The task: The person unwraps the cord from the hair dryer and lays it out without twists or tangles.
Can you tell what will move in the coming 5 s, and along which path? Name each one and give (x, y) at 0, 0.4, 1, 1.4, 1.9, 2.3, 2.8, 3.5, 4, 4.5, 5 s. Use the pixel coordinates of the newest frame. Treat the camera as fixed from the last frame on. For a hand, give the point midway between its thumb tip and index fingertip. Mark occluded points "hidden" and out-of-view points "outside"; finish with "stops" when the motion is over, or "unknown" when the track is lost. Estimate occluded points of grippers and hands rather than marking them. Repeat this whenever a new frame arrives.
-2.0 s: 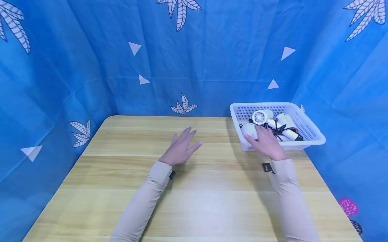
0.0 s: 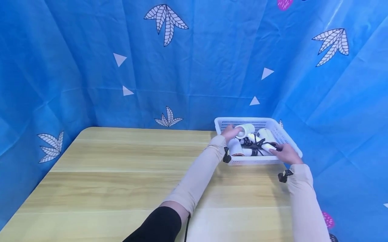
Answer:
white hair dryer with black cord: (252, 138) (252, 137) (247, 132) (232, 129) (197, 132) (178, 140) (171, 150) (169, 153) (168, 155) (169, 157) (171, 161)
left hand: (236, 127) (239, 126) (238, 121) (218, 116) (170, 125) (150, 137) (151, 143) (153, 147) (152, 147) (154, 149) (157, 151)
right hand: (270, 151) (270, 146) (267, 141) (252, 135) (219, 134) (202, 140) (194, 147) (191, 153) (196, 150) (193, 150) (186, 151)

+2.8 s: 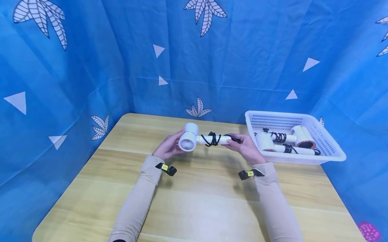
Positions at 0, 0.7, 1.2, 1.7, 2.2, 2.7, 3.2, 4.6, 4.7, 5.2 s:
white hair dryer with black cord: (201, 140) (200, 143) (199, 144) (199, 146) (201, 150) (202, 152) (202, 153) (201, 151) (201, 150) (199, 148)
left hand: (183, 132) (185, 136) (184, 135) (185, 137) (188, 140) (189, 141) (189, 142) (188, 140) stops
right hand: (225, 139) (221, 144) (226, 142) (222, 142) (216, 142) (214, 144) (216, 144) (220, 141) stops

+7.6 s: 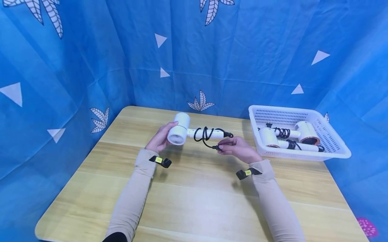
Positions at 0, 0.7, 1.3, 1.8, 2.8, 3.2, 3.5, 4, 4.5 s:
white hair dryer with black cord: (192, 133) (195, 138) (197, 141) (198, 142) (193, 136) stops
left hand: (176, 124) (180, 128) (182, 130) (183, 131) (177, 127) stops
right hand: (218, 147) (227, 138) (232, 133) (233, 131) (225, 145) (224, 151) (226, 151) (228, 149) (234, 144)

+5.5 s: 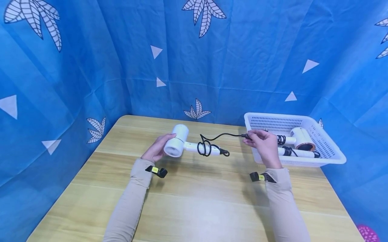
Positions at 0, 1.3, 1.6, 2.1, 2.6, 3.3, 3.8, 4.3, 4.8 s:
right hand: (246, 133) (249, 138) (247, 143) (239, 154) (238, 154) (243, 145) (249, 138) (254, 130) (257, 129)

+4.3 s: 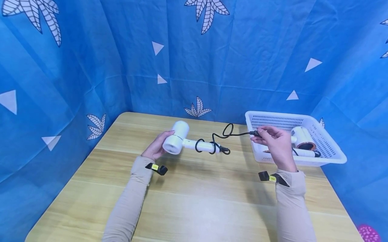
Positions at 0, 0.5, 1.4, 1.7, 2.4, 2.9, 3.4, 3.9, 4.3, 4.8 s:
right hand: (256, 129) (259, 128) (256, 136) (253, 139) (245, 142) (248, 137) (256, 129) (265, 125) (265, 127) (257, 134)

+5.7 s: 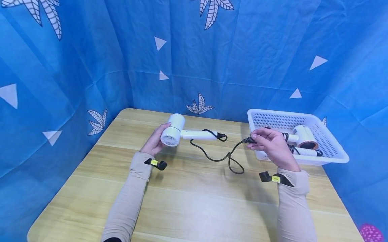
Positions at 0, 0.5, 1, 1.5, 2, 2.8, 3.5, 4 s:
white hair dryer with black cord: (186, 134) (186, 135) (188, 138) (188, 142) (188, 146) (181, 144) (162, 137) (153, 134)
left hand: (168, 125) (169, 126) (172, 127) (173, 129) (173, 133) (167, 132) (146, 128) (134, 127)
right hand: (249, 136) (249, 135) (249, 133) (255, 127) (269, 120) (280, 120) (275, 124) (288, 144)

